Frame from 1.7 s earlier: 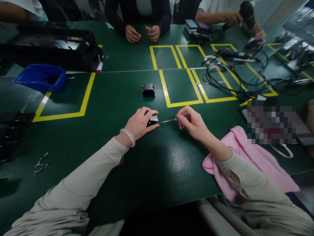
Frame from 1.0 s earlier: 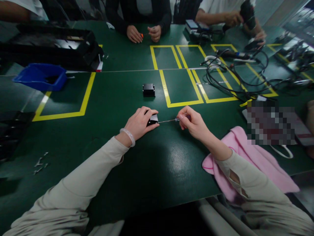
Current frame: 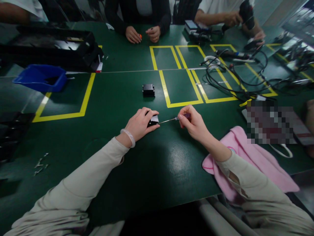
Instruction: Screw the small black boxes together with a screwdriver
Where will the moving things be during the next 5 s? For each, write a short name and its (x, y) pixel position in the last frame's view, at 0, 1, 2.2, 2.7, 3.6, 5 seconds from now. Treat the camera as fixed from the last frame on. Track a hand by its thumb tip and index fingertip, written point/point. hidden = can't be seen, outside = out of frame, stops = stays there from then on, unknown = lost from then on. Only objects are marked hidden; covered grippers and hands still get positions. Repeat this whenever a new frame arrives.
right hand: (178, 115)/(180, 117) (179, 113)/(180, 118) (177, 117)/(178, 119) (177, 115)/(178, 119) (178, 114)/(179, 117) (175, 120)/(178, 123)

